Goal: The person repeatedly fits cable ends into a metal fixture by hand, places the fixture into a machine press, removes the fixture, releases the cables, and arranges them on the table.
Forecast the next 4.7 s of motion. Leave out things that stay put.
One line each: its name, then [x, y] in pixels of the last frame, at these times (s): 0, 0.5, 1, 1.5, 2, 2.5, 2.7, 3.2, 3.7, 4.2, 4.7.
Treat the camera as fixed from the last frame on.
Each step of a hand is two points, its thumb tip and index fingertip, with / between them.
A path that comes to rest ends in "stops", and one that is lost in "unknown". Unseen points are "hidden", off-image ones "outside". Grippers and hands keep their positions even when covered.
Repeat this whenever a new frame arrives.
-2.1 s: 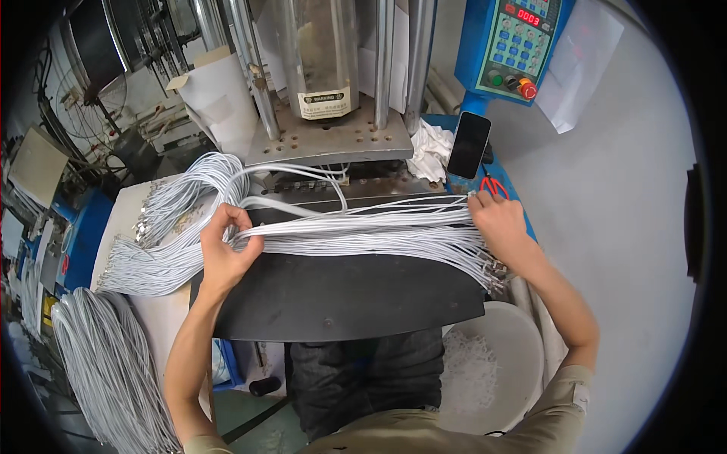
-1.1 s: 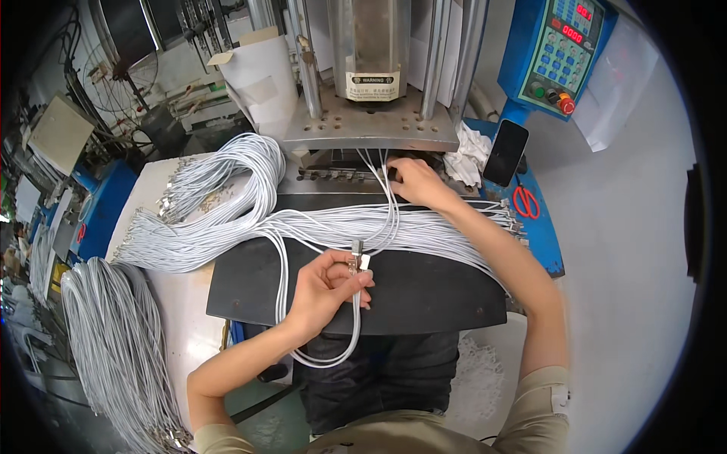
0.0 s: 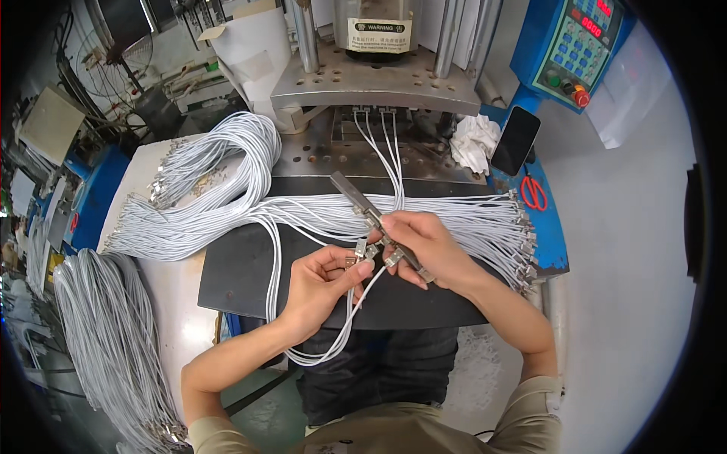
metal fixture bar: [381, 226] [380, 240] [388, 244] [385, 262] [465, 196] [452, 185] [452, 185] [452, 185] [431, 182] [396, 130] hidden
metal fixture bar: [376, 109] [376, 109] [376, 109] [376, 109] [376, 109] [375, 110] [367, 122] [343, 156] stops
set of four white cables: [399, 193] [399, 193] [399, 193] [399, 193] [399, 193] [380, 189] [391, 183] [303, 258] [223, 164] hidden hidden
set of four white cables: [316, 359] [321, 363] [326, 362] [329, 364] [373, 313] [370, 312] [370, 312] [370, 312] [370, 312] [367, 291] [362, 247]
left hand: [367, 268]/[364, 262] [368, 265]/[371, 270] [372, 275]/[377, 278] [370, 274]/[364, 257] [370, 173]/[355, 165] [379, 173]/[387, 184] [387, 168]/[394, 181] [308, 240]/[315, 253] [244, 149]/[252, 183] [433, 233]/[415, 222] [401, 155]/[381, 154]
right hand: [387, 220]/[376, 243] [384, 237]/[371, 244] [386, 278]/[392, 257] [385, 289]/[396, 272] [454, 198]/[458, 195] [405, 109]/[412, 98] [405, 86]/[415, 77] [362, 145]/[390, 140] [437, 180]/[450, 174] [424, 133]/[433, 137] [401, 109]/[401, 95]

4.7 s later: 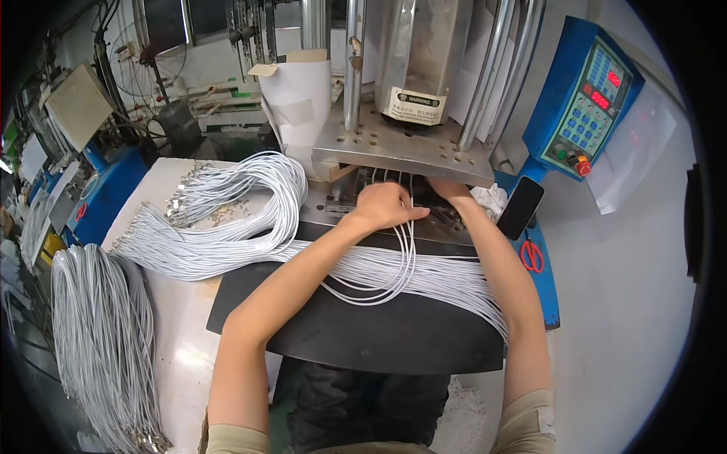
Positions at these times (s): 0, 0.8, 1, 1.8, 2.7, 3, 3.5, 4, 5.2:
set of four white cables: [375, 296] [378, 296] [378, 297] [382, 295] [382, 295] [382, 295] [382, 295] [366, 235] [266, 198]
left hand: [422, 215]/[403, 212] [428, 199]/[409, 189] [421, 218]/[401, 172] [285, 349]/[295, 379] [389, 410]/[361, 365] [324, 452]/[193, 313] [323, 412]/[197, 329] [397, 325]/[391, 271] [349, 272]/[331, 240]
right hand: [424, 170]/[426, 156] [433, 186]/[429, 174] [419, 202]/[411, 174] [459, 360]/[442, 331] [457, 381]/[445, 333] [456, 378]/[447, 332] [454, 376]/[450, 329] [410, 242]/[396, 215] [434, 258]/[435, 250]

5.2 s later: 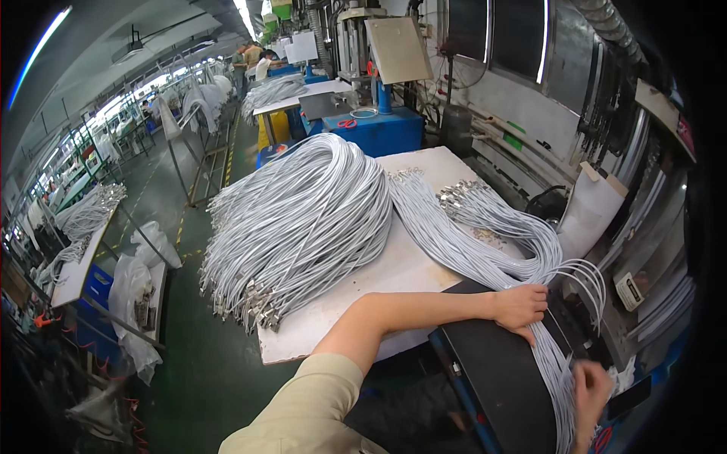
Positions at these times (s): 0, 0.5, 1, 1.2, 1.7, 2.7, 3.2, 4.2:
set of four white cables: hidden hidden hidden hidden [560, 334] [574, 364] [577, 358] [574, 354]
left hand: [525, 346]/[532, 315] [531, 339]/[532, 320] [536, 336]/[538, 319] [540, 333]/[540, 318] [542, 329]/[539, 318] [543, 326]/[538, 314] [542, 326]/[538, 316] [557, 324]/[553, 311]
right hand: [574, 379]/[577, 375] [545, 387]/[568, 348] [585, 422]/[595, 393] [561, 400]/[578, 366] [568, 352]/[573, 346] [596, 429]/[618, 403] [596, 423]/[605, 413] [597, 423]/[604, 422]

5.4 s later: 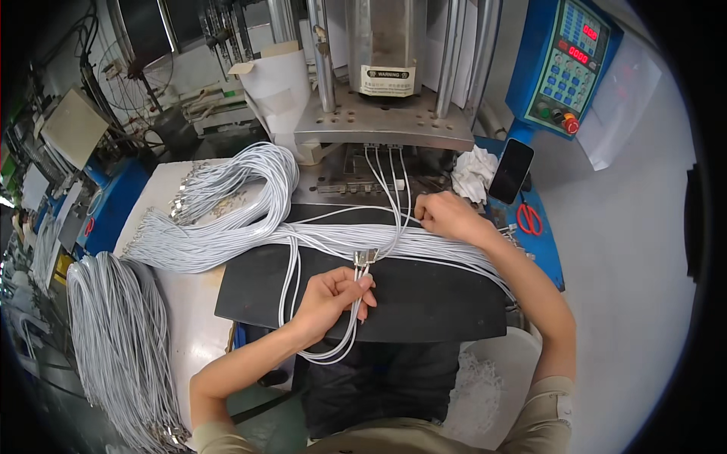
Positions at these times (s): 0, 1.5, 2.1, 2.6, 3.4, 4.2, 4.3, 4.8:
metal fixture bar: [363, 187] [440, 234] [383, 256] [383, 265] [388, 256] [389, 277] [390, 277] [407, 279]
set of four white cables: [326, 358] [322, 358] [320, 361] [327, 364] [328, 361] [333, 367] [333, 367] [363, 367]
left hand: [368, 281]/[372, 288] [368, 277]/[374, 284] [377, 299]/[379, 304] [376, 298]/[378, 307] [365, 289]/[365, 290] [368, 288]/[372, 296] [369, 290]/[373, 297] [368, 301]/[371, 301]
right hand: [434, 222]/[427, 212] [442, 259]/[440, 242] [378, 260]/[379, 275] [386, 258]/[378, 282] [390, 282]/[392, 260] [383, 297]/[395, 282] [383, 296]/[396, 281] [413, 292]/[417, 283]

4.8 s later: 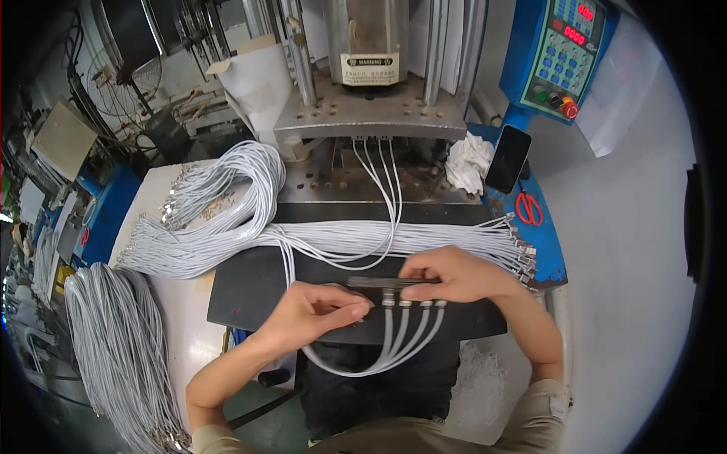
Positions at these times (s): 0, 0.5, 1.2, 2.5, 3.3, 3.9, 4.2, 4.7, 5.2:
metal fixture bar: [374, 138] [373, 143] [372, 148] [354, 184] stops
metal fixture bar: [398, 283] [436, 215] [437, 217] [385, 152] hidden hidden hidden hidden hidden
set of four white cables: [384, 250] [379, 246] [351, 263] hidden hidden hidden hidden hidden hidden
set of four white cables: [358, 372] [375, 327] [372, 326] [366, 295] [384, 205] [359, 264] stops
left hand: [359, 305]/[363, 304] [387, 201]/[393, 208] [351, 211]/[357, 228] [410, 234]/[400, 226] [427, 259]/[420, 226] [290, 339]/[297, 356] [288, 338]/[299, 358] [308, 350]/[319, 369] [384, 341]/[426, 332]
right hand: [407, 294]/[411, 283] [436, 202]/[439, 194] [395, 140]/[400, 149] [413, 148]/[415, 148] [403, 164]/[387, 139] [454, 331]/[426, 309] [454, 332]/[424, 309] [452, 343]/[425, 307] [392, 207]/[378, 201]

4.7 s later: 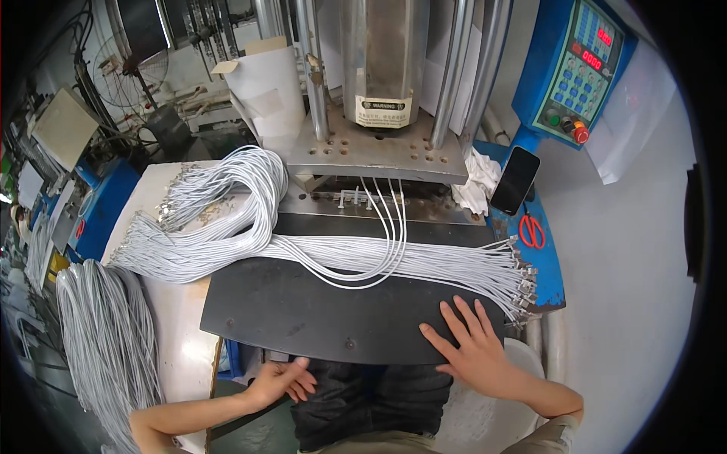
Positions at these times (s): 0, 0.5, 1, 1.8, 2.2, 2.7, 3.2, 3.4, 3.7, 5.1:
metal fixture bar: [357, 197] [357, 197] [357, 197] [357, 197] [357, 197] [357, 197] [357, 197] [357, 197] [357, 197] [440, 257]
set of four white cables: [361, 280] [359, 279] [326, 176] stops
set of four white cables: hidden hidden hidden [322, 227] [321, 229] [358, 239] [386, 240] [398, 237] [398, 244] [310, 372]
left hand: [303, 362]/[312, 381] [381, 359]/[424, 354] [305, 241]/[309, 228] [306, 238]/[303, 230] [308, 234]/[302, 228] [315, 230]/[305, 234] [313, 228]/[306, 236] [311, 229]/[305, 236] [313, 225]/[304, 233] [372, 302]/[370, 307]
right hand: [448, 363]/[424, 327] [397, 225]/[382, 217] [361, 194]/[367, 201] [329, 238]/[331, 223] [338, 234]/[344, 224] [401, 247]/[403, 241] [458, 242]/[468, 243] [503, 242]/[504, 236] [513, 251]/[512, 245] [434, 261]/[438, 246]

